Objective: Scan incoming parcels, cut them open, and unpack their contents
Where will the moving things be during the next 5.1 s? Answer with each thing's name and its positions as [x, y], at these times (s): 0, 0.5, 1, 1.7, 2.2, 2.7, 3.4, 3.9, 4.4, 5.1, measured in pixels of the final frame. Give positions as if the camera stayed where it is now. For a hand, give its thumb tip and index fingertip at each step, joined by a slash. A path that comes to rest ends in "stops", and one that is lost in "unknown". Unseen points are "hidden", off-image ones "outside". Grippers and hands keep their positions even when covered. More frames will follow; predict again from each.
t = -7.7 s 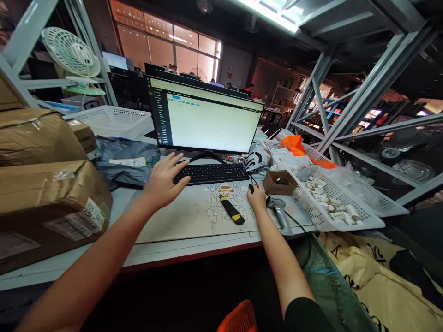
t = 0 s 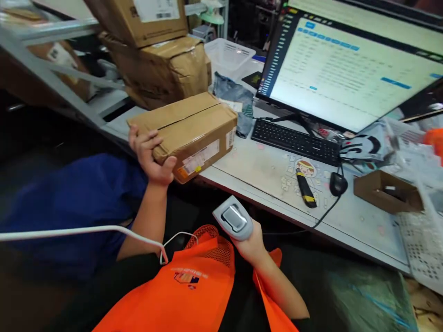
gray handheld barcode scanner: [233, 219] [246, 211] [382, 226] [383, 232] stops
black wired computer mouse: [338, 184] [338, 184] [338, 184] [336, 177] stops
right hand: [225, 232]/[227, 224] [238, 222]/[242, 205] [379, 222]/[381, 224] [325, 175]/[331, 169] stops

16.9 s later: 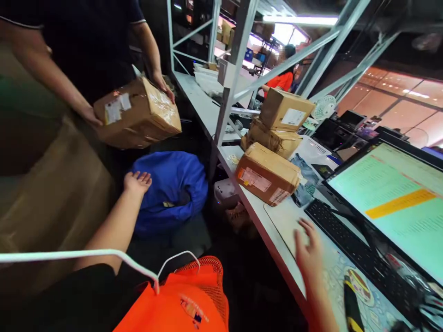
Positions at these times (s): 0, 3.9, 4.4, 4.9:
long taped cardboard parcel with pink label: [267, 174] [267, 174] [268, 171] [261, 168]
left hand: [131, 174]/[145, 171] [229, 215]/[226, 217] [280, 160]/[274, 152] [273, 163]/[270, 150]
right hand: [281, 220]/[276, 212] [275, 327]/[272, 326] [286, 302]/[281, 292] [312, 329]/[302, 316]

